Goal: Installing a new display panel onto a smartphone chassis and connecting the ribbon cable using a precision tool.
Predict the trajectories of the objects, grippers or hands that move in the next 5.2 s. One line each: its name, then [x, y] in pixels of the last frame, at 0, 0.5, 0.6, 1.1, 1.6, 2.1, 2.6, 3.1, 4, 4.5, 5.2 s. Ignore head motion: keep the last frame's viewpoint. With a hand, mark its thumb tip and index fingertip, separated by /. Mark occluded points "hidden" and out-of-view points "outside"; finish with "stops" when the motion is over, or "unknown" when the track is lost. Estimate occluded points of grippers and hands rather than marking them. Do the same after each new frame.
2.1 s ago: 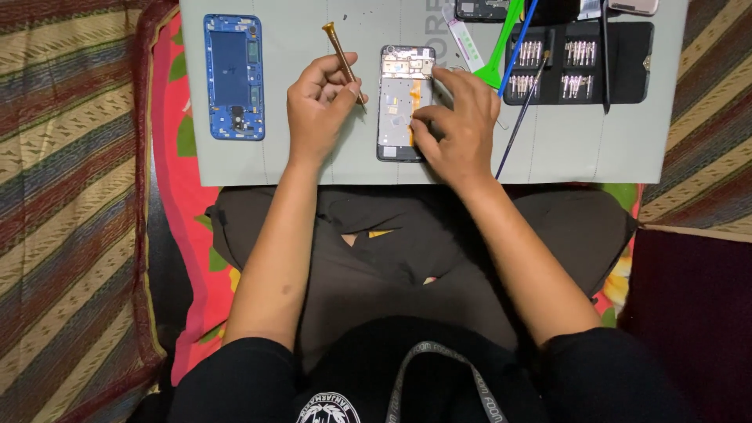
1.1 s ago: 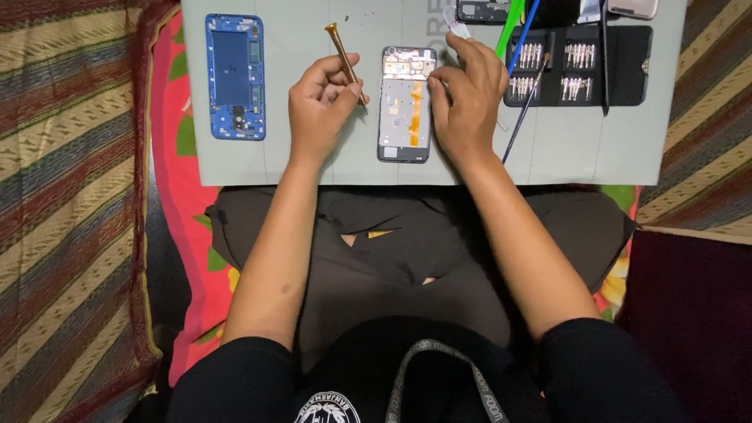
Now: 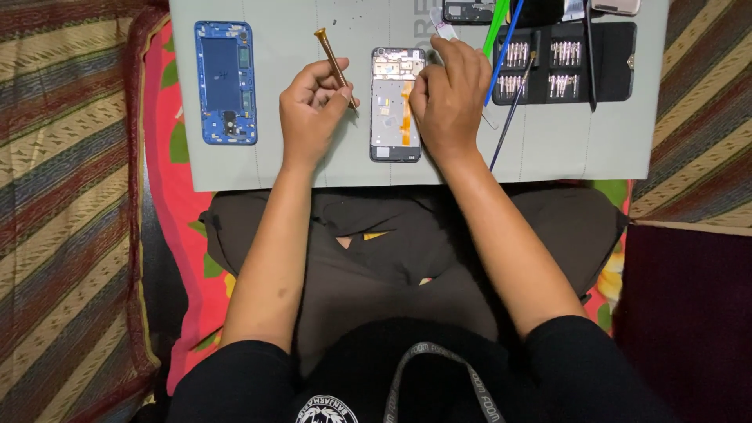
gold precision screwdriver: [336, 68] [336, 67] [335, 67] [350, 61] [455, 75] [462, 74] [461, 76] [455, 75] stops
left hand: [347, 94]/[345, 64] [345, 95]/[345, 65] [347, 94]/[345, 64] [356, 97]/[359, 64] [414, 79]/[412, 48] [370, 67]/[368, 49] [368, 70]/[368, 55] [371, 72]/[371, 55] [365, 81]/[373, 59] [391, 109]/[401, 78] [396, 118]/[414, 84]
right hand: [421, 75]/[423, 77] [419, 80]/[421, 84] [422, 78]/[423, 79] [447, 72]/[443, 57] [457, 77]/[456, 72] [461, 73]/[463, 74] [459, 74]/[462, 75] [453, 73]/[456, 75] [455, 61]/[458, 72] stops

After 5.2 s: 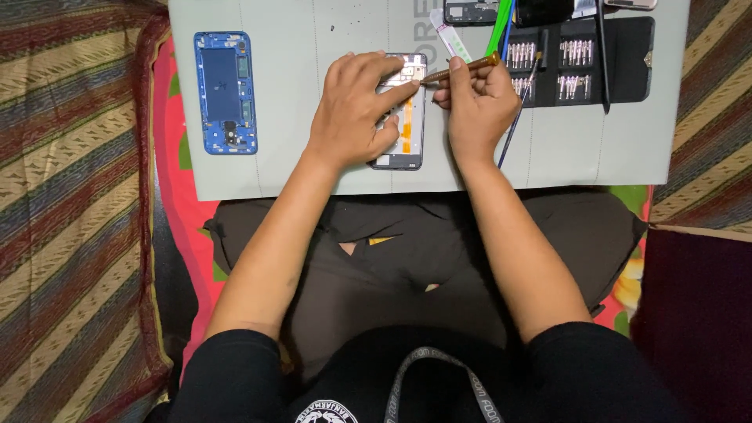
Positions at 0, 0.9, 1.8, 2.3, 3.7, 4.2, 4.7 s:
left hand: [396, 121]/[414, 86] [394, 119]/[410, 86] [379, 104]/[389, 72] [378, 102]/[389, 71] [404, 124]/[419, 90] [398, 123]/[417, 86] [392, 114]/[407, 78]

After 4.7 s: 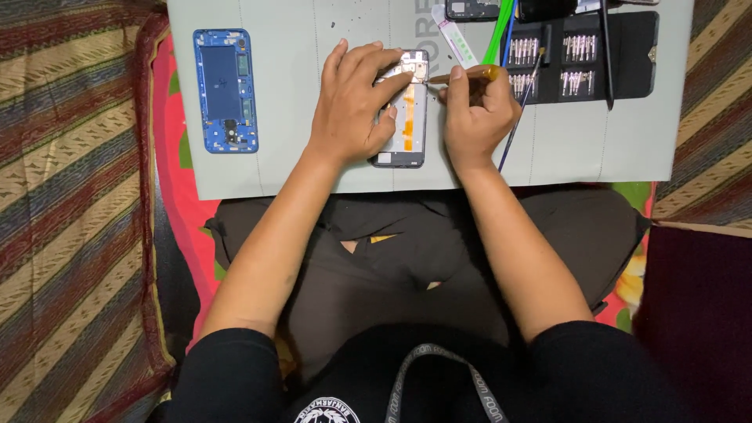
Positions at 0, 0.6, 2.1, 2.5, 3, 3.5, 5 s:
gold precision screwdriver: [461, 76] [457, 74] [425, 60] [422, 58] [422, 57] hidden hidden
left hand: [393, 113]/[408, 77] [394, 110]/[408, 74] [380, 86]/[388, 56] stops
right hand: [457, 68]/[462, 76] [454, 68]/[458, 74] [433, 55]/[447, 40] [428, 57]/[442, 38] [426, 56]/[442, 28] [417, 53]/[447, 37] [425, 54]/[444, 35]

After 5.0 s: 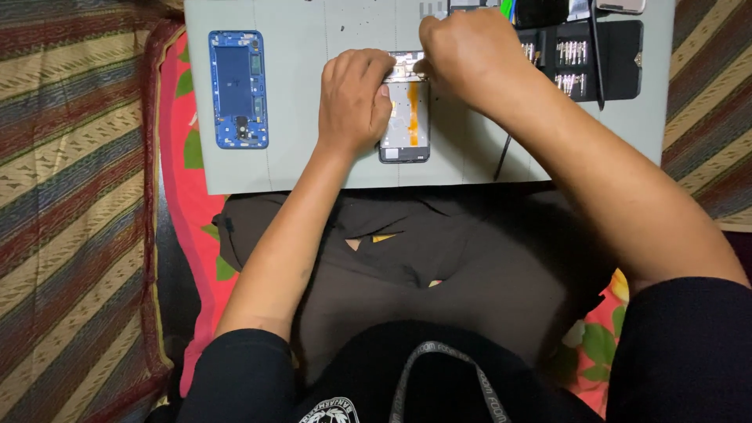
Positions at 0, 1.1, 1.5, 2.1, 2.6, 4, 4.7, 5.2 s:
left hand: [384, 91]/[393, 62] [374, 82]/[385, 60] [375, 83]/[386, 59] [374, 83]/[385, 59] [384, 86]/[389, 62] [417, 81]/[415, 82] [405, 85]/[408, 83] [411, 81]/[413, 77]
right hand: [429, 61]/[448, 43] [476, 93]/[477, 96] [458, 103]/[463, 105] [458, 102]/[462, 104] [474, 93]/[479, 92] [481, 87]/[479, 89] [479, 88]/[480, 91] [465, 90]/[470, 94]

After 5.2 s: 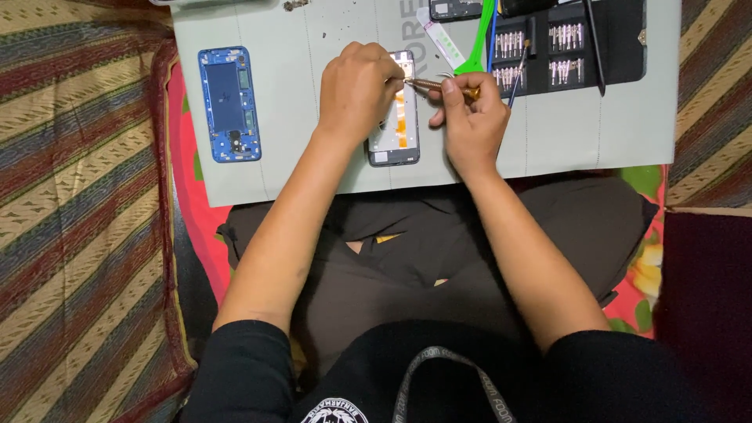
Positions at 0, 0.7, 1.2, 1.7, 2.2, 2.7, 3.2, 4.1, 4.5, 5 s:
gold precision screwdriver: [443, 87] [441, 88] [440, 88] [437, 91] [440, 90] [436, 97] [426, 101] [441, 89] stops
left hand: [394, 80]/[396, 75] [393, 79]/[393, 77] [393, 77]/[392, 75] [391, 82]/[392, 77] [380, 77]/[386, 68] [369, 89]/[381, 75] [377, 88]/[383, 78] [381, 94]/[389, 81] [385, 98]/[395, 84] [383, 104]/[397, 89]
right hand: [444, 85]/[451, 88] [444, 87]/[450, 89] [443, 85]/[450, 89] [440, 86]/[448, 93] [443, 83]/[450, 91] [441, 95]/[447, 95] [429, 99]/[437, 98] [448, 83]/[452, 89] stops

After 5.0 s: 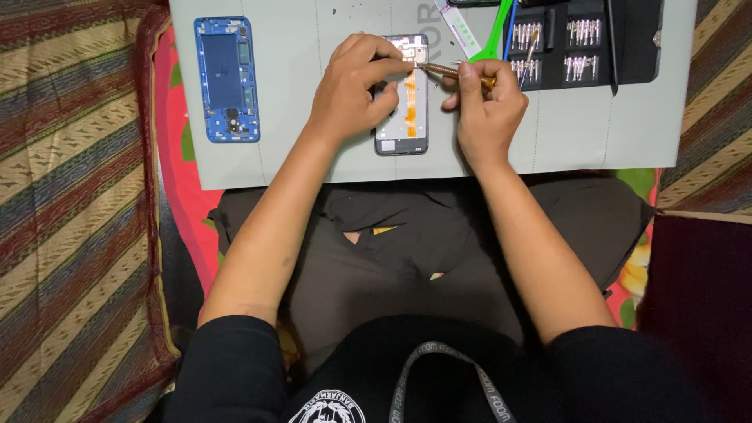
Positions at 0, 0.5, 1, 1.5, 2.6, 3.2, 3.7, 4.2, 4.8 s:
left hand: [392, 87]/[408, 72] [393, 90]/[410, 71] [394, 89]/[412, 69] [395, 89]/[414, 69] [394, 89]/[416, 73] [396, 90]/[416, 69] [398, 68]/[405, 56] stops
right hand: [464, 69]/[465, 75] [464, 68]/[465, 76] [463, 69]/[467, 77] [454, 76]/[467, 76] [458, 69]/[459, 61] [464, 64]/[463, 52] [469, 71]/[481, 62] [461, 74]/[478, 70] [460, 74]/[475, 70]

